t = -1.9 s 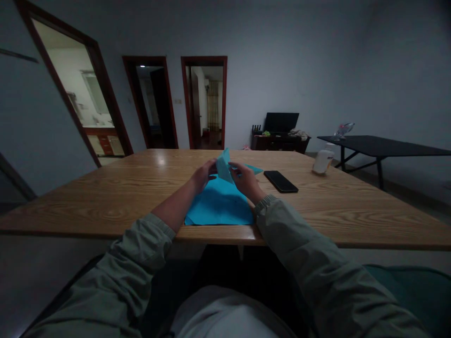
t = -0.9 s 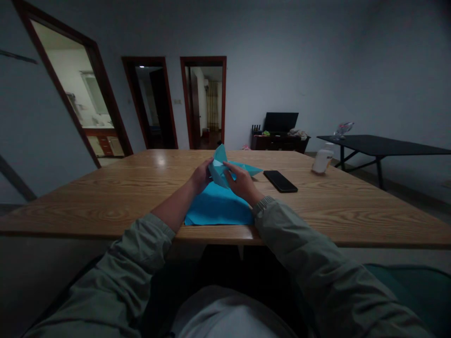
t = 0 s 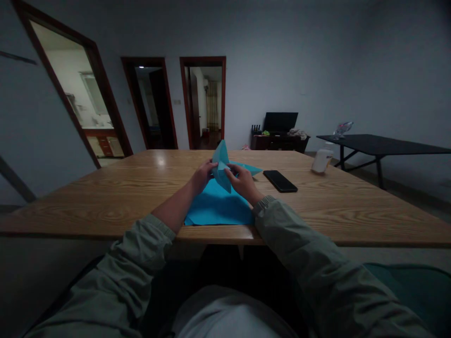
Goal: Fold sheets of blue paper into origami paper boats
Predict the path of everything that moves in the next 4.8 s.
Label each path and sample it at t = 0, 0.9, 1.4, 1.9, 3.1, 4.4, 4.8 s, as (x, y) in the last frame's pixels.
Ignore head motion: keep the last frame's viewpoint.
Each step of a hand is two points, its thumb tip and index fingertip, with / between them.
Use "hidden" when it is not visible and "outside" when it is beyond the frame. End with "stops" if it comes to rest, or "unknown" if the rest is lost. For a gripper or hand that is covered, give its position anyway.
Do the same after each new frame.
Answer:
light blue creased origami sheet: (221, 167) (225, 168) (223, 170) (211, 163) (223, 164) (218, 170) (224, 168)
left hand: (218, 163)/(220, 164) (219, 162)/(221, 160) (225, 168)/(222, 163) (209, 156)/(205, 157) (212, 162)/(209, 159) (220, 170)/(217, 172) (228, 176)/(222, 167)
right hand: (225, 170)/(225, 167) (228, 168)/(227, 171) (224, 172)/(225, 173) (229, 175)/(228, 172) (239, 160)/(237, 165) (223, 180)/(224, 165) (227, 178)/(227, 160)

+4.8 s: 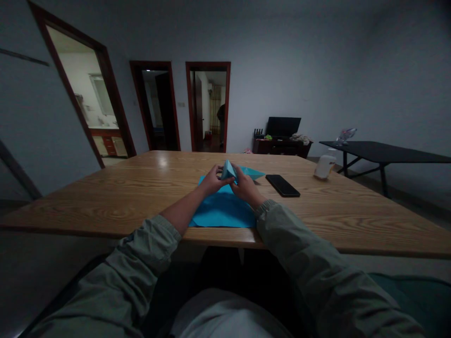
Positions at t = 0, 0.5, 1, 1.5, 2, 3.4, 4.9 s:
light blue creased origami sheet: (228, 171) (227, 172) (225, 172) (227, 169) (224, 172) (226, 176) (231, 161)
left hand: (232, 178)/(226, 169) (220, 175)/(222, 166) (225, 171)/(226, 168) (228, 175)/(224, 168) (212, 172)/(213, 168) (225, 172)/(226, 171) (203, 158)/(197, 156)
right hand: (231, 180)/(231, 163) (237, 178)/(233, 164) (225, 179)/(226, 169) (230, 175)/(235, 164) (238, 174)/(236, 162) (234, 187)/(231, 171) (258, 160)/(260, 161)

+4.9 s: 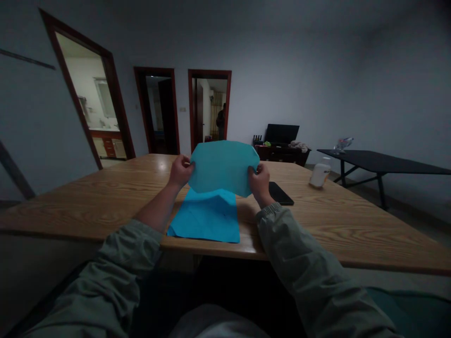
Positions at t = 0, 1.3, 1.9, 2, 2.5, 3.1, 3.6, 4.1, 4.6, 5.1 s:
light blue creased origami sheet: (223, 168) (209, 193) (207, 191) (207, 195) (209, 206) (204, 209) (205, 209) (202, 202) (205, 206) (208, 209)
stack of bright blue paper: (206, 215) (206, 215) (206, 215) (206, 215) (206, 215) (206, 215) (206, 215) (206, 215) (203, 235) (205, 240)
left hand: (195, 164)/(190, 162) (186, 172)/(183, 173) (181, 178)/(179, 175) (179, 185)/(181, 180) (180, 215)/(183, 213) (179, 221)/(182, 215) (176, 219)/(179, 215) (176, 208)/(177, 203) (177, 216)/(178, 214) (177, 217)/(179, 214)
right hand: (250, 168)/(253, 168) (239, 182)/(238, 183) (243, 179)/(245, 176) (241, 177)/(244, 175) (231, 176)/(232, 174) (233, 231)/(223, 216) (233, 231)/(227, 227) (224, 231)/(219, 226) (231, 235)/(225, 235) (227, 243)/(221, 245)

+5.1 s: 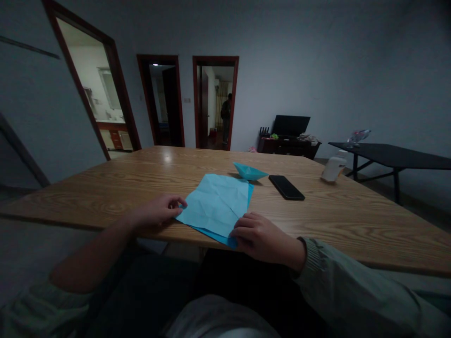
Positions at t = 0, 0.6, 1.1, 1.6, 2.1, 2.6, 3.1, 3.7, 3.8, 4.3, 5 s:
light blue creased origami sheet: (217, 203) (221, 199) (224, 203) (227, 203) (228, 206) (224, 210) (229, 225) (228, 217) (228, 219) (231, 221) (230, 217)
stack of bright blue paper: (214, 236) (212, 230) (212, 241) (208, 235) (272, 201) (226, 216) (185, 229) (232, 261) (233, 263) hidden hidden
left hand: (184, 210)/(186, 207) (185, 200)/(189, 196) (188, 202)/(190, 201) (190, 204)/(191, 193) (189, 204)/(192, 202) (186, 207)/(190, 207) (212, 184)/(209, 182) (222, 178)/(223, 174) (221, 180)/(223, 176) (224, 184)/(227, 180) (225, 187)/(225, 184)
right hand: (238, 240)/(232, 241) (233, 233)/(224, 230) (222, 252)/(217, 244) (221, 248)/(216, 241) (222, 256)/(207, 249) (250, 209)/(249, 200) (255, 201)/(248, 191) (256, 200)/(252, 190) (257, 202)/(254, 193) (261, 205)/(259, 197) (260, 203)/(259, 196)

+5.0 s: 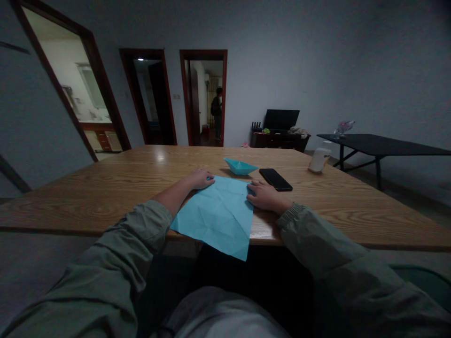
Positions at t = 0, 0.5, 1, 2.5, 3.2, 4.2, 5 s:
blue origami paper boat: (240, 167) (239, 168) (233, 159) (224, 156) stops
left hand: (214, 183)/(215, 180) (211, 181)/(207, 178) (211, 169)/(208, 167) (217, 161)/(216, 153) (221, 161)/(212, 153) (212, 158)/(214, 154) (215, 158)/(216, 158)
right hand: (248, 196)/(247, 189) (247, 179)/(247, 172) (243, 163)/(240, 162) (232, 157)/(229, 160) (228, 160)/(229, 162) (226, 164)/(228, 160) (231, 157)/(231, 158)

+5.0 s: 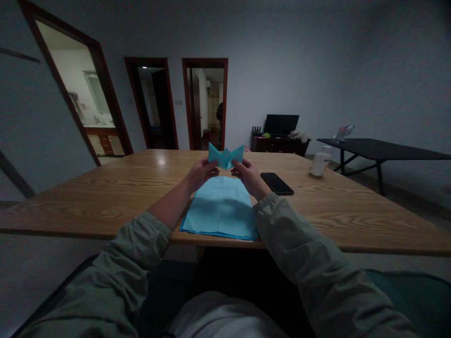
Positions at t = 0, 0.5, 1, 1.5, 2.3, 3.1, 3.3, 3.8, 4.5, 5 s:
blue origami paper boat: (225, 158) (225, 160) (224, 159) (223, 164) (224, 167) (219, 164) (223, 164) (222, 168) (220, 166) (222, 172)
left hand: (218, 163)/(218, 163) (219, 164)/(219, 162) (219, 163)/(218, 165) (221, 167)/(219, 163) (224, 173)/(223, 167) (220, 164)/(218, 164) (224, 169)/(222, 164) (221, 173)/(218, 163) (218, 165)/(218, 162) (224, 175)/(218, 166)
right hand: (234, 161)/(233, 162) (233, 162)/(232, 162) (231, 163)/(233, 170) (229, 166)/(229, 168) (231, 165)/(230, 168) (225, 177)/(223, 160) (225, 178)/(224, 159) (227, 175)/(223, 161) (224, 177)/(221, 172) (224, 176)/(227, 163)

